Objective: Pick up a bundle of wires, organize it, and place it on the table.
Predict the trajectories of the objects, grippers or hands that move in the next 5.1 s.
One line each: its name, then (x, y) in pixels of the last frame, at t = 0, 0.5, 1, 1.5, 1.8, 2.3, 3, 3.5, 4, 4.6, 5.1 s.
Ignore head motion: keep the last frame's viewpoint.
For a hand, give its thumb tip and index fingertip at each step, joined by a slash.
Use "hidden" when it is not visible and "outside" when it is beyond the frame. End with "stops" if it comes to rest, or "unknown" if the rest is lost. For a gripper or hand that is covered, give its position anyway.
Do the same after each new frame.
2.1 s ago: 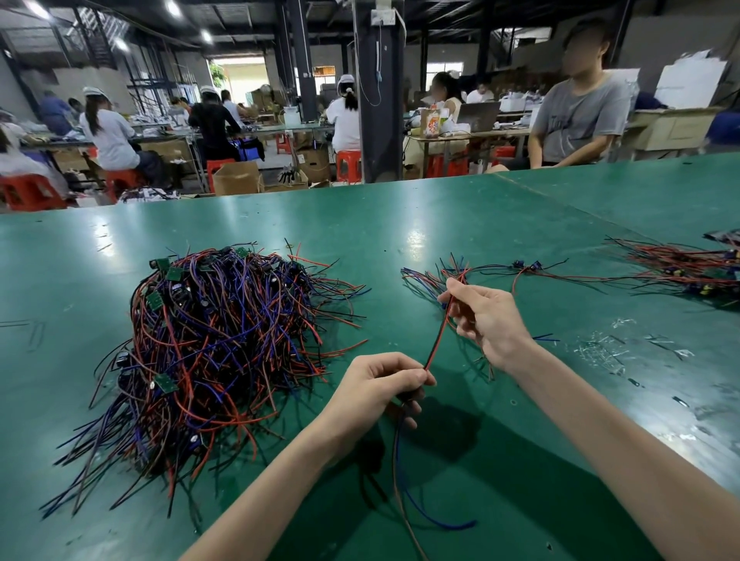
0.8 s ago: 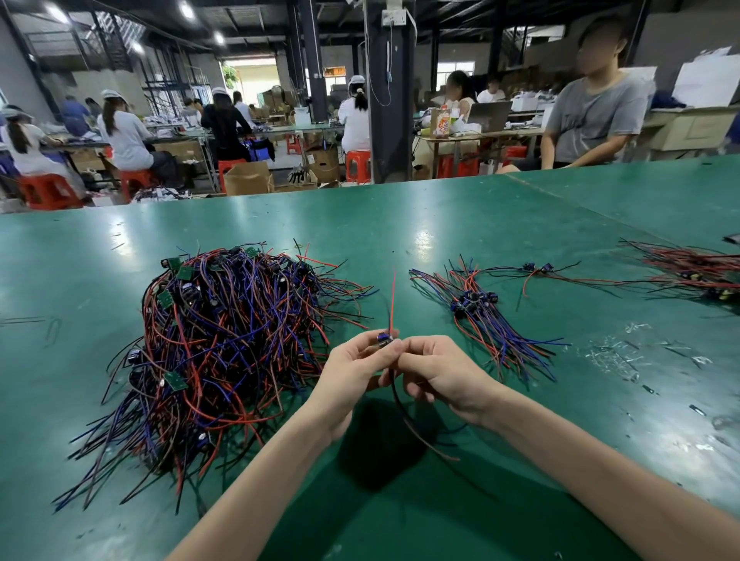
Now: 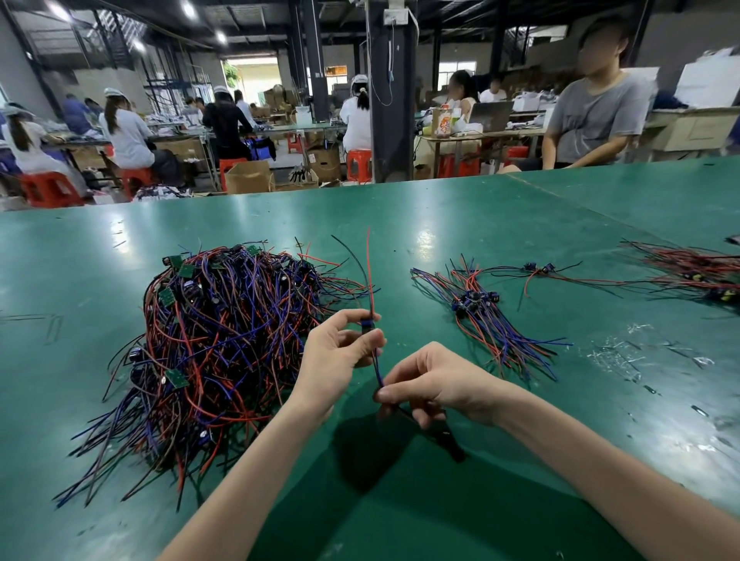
small circuit board with colored wires: (369, 327) (349, 313) (325, 304) (327, 310) (327, 310) (323, 309) (337, 315) (368, 312) (454, 290) (463, 305) hidden
left hand: (381, 333)/(377, 318) (365, 315)/(358, 305) (342, 303)/(335, 292) (343, 310)/(337, 299) (343, 312)/(337, 301) (338, 309)/(329, 299) (351, 317)/(348, 310) (381, 316)/(377, 310) (460, 282)/(449, 283) (455, 319)/(443, 285) (274, 244)/(288, 204)
right hand: (377, 397)/(380, 406) (393, 419)/(386, 427) (393, 395)/(387, 401) (399, 414)/(383, 420) (400, 414)/(381, 419) (390, 417)/(389, 424) (401, 425)/(389, 430) (414, 409)/(402, 407) (482, 352)/(483, 355) (491, 361)/(505, 371) (475, 289)/(503, 323)

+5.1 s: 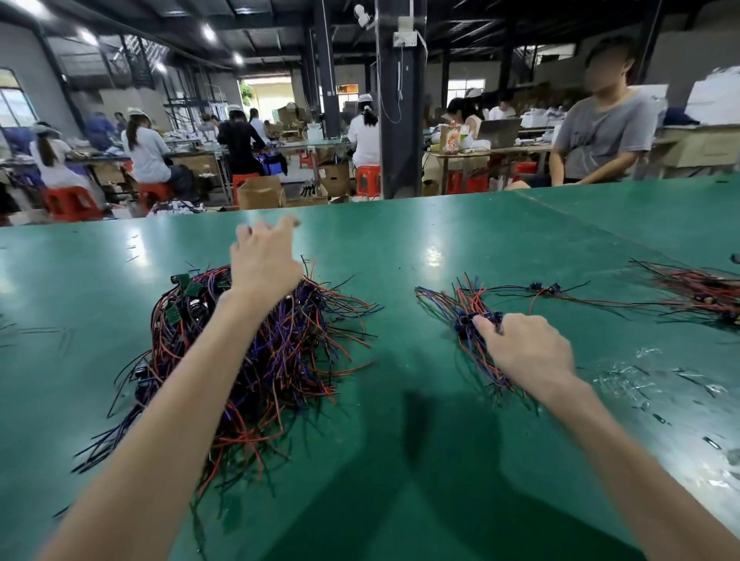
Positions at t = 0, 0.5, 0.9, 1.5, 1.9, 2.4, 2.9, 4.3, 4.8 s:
small circuit board with colored wires: hidden (295, 288) (291, 235) (409, 361) (408, 361) (407, 376) (407, 386) (391, 405) (397, 413)
left hand: (278, 264)/(293, 225) (304, 280)/(311, 279) (273, 212)/(277, 219) (399, 374)/(409, 342) (384, 370)/(400, 360) (406, 393)/(418, 382) (407, 382)/(418, 392) (401, 378)/(409, 395) (412, 387)/(421, 403)
right hand: (477, 311)/(505, 345) (435, 336)/(467, 367) (433, 333)/(466, 363) (409, 342)/(400, 355) (409, 342)/(405, 350) (402, 352)/(405, 363) (400, 358)/(402, 372) (413, 356)/(402, 340) (422, 336)/(428, 336)

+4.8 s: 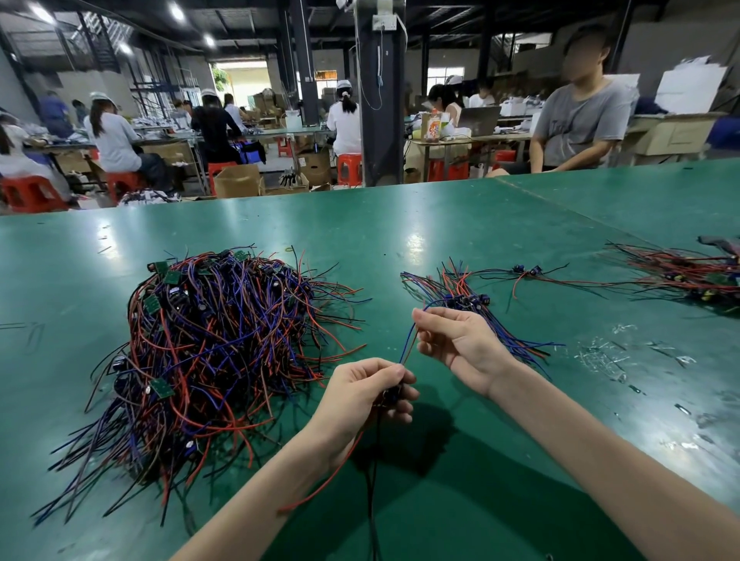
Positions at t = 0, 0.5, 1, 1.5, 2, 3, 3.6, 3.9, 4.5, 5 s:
small circuit board with colored wires: (388, 394) (385, 392) (382, 394) (398, 413) (394, 408) (390, 406) (394, 411) (389, 407) (384, 397) (386, 401)
left hand: (402, 369)/(412, 384) (398, 369)/(409, 384) (399, 372)/(409, 388) (415, 400)/(427, 418) (414, 394)/(423, 416) (409, 388)/(420, 408) (414, 395)/(423, 417) (408, 389)/(419, 408) (398, 375)/(414, 392) (402, 380)/(414, 397)
right hand: (411, 318)/(417, 319) (442, 290)/(453, 297) (437, 294)/(456, 302) (429, 304)/(446, 314) (427, 304)/(445, 314) (440, 293)/(455, 305) (435, 295)/(449, 307) (440, 291)/(450, 302) (417, 325)/(396, 331) (412, 317)/(410, 319)

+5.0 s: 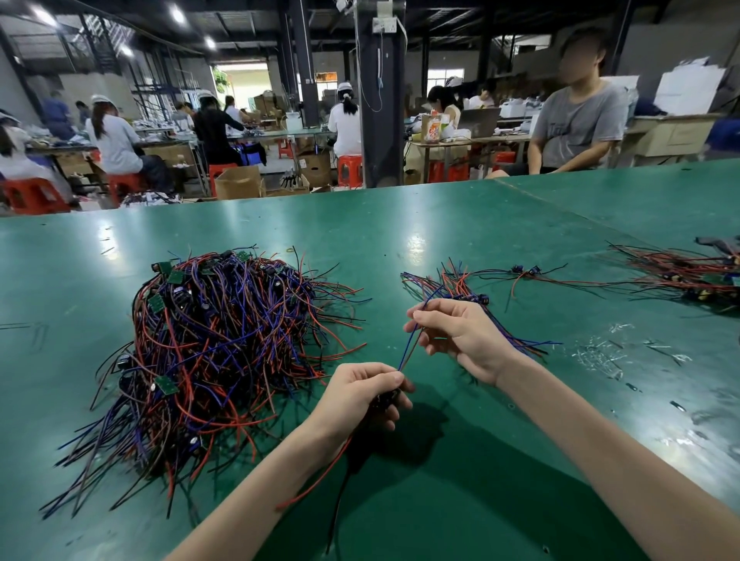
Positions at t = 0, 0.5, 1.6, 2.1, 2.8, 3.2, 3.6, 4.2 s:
small circuit board with colored wires: (386, 398) (386, 394) (388, 398) (390, 401) (403, 409) (398, 408) (414, 422) (401, 411)
left hand: (402, 377)/(413, 394) (401, 374)/(415, 391) (403, 378)/(416, 395) (407, 382)/(419, 399) (424, 390)/(437, 407) (411, 389)/(431, 376) (427, 407)/(449, 403) (424, 393)/(438, 407)
right hand: (412, 316)/(410, 318) (433, 300)/(437, 300) (440, 305)/(455, 310) (442, 308)/(463, 310) (442, 316)/(458, 314) (441, 306)/(450, 311) (426, 307)/(429, 317) (433, 299)/(448, 315)

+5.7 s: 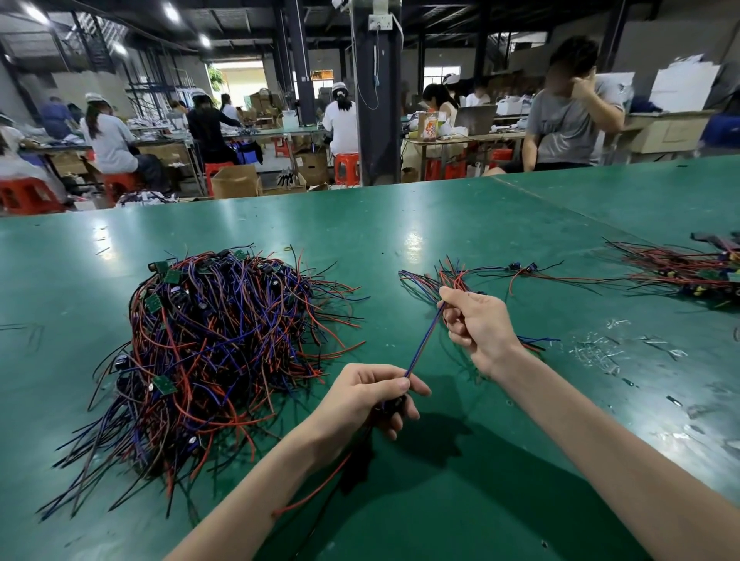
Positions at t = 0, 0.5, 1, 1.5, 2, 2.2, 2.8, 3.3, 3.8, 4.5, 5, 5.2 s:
small circuit board with colored wires: (393, 404) (393, 407) (391, 404) (391, 404) (391, 405) (391, 406) (376, 393) (364, 363) (390, 333) (416, 313) (443, 298) (446, 297)
left hand: (414, 383)/(429, 396) (410, 389)/(428, 402) (406, 386)/(425, 344) (409, 384)/(427, 350) (408, 384)/(427, 357) (407, 385)/(427, 365) (387, 370)/(406, 370) (364, 337)/(375, 336) (381, 355)/(397, 357) (394, 371)/(400, 381) (399, 376)/(404, 389) (401, 372)/(399, 385)
right hand: (439, 290)/(444, 306) (438, 282)/(441, 306) (441, 282)/(442, 304) (442, 282)/(442, 301) (441, 282)/(441, 303) (439, 281)/(441, 303) (448, 279)/(426, 306) (359, 382)/(364, 385) (379, 349)/(376, 351) (401, 326)/(402, 328) (432, 307)/(435, 312) (433, 307)/(436, 310)

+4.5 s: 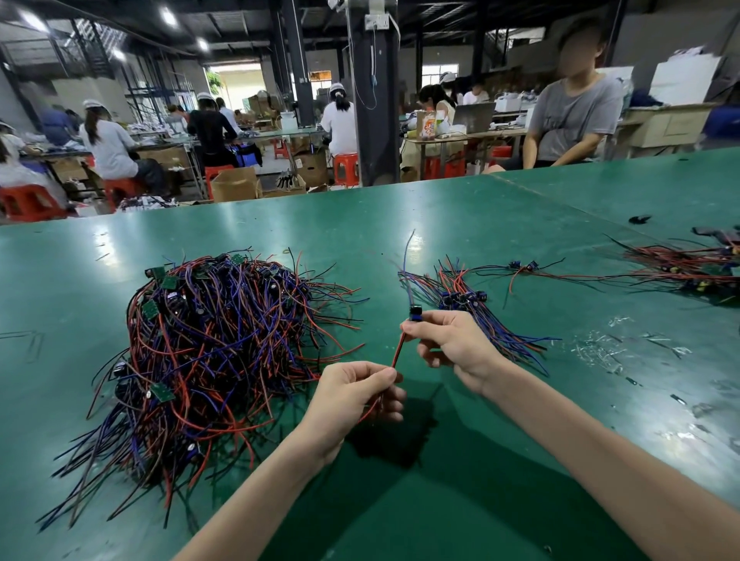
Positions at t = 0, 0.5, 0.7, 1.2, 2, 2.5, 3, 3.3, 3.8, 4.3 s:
small circuit board with colored wires: (415, 315) (443, 299) (445, 298) (436, 307) (440, 304) (445, 294) (479, 296) (474, 299) hidden hidden
left hand: (394, 374)/(400, 385) (399, 379)/(404, 392) (401, 375)/(399, 388) (413, 383)/(414, 387) (424, 387)/(421, 418) (419, 388)/(420, 411) (396, 374)/(407, 373) (393, 374)/(404, 372) (340, 332)/(341, 321) (178, 269)/(164, 273)
right hand: (400, 328)/(402, 330) (432, 308)/(434, 313) (432, 308)/(435, 311) (432, 309)/(433, 309) (431, 313)/(426, 313) (434, 302)/(430, 297) (475, 305)/(487, 297) (471, 306)/(478, 304) (430, 306)/(448, 323) (412, 314)/(435, 340)

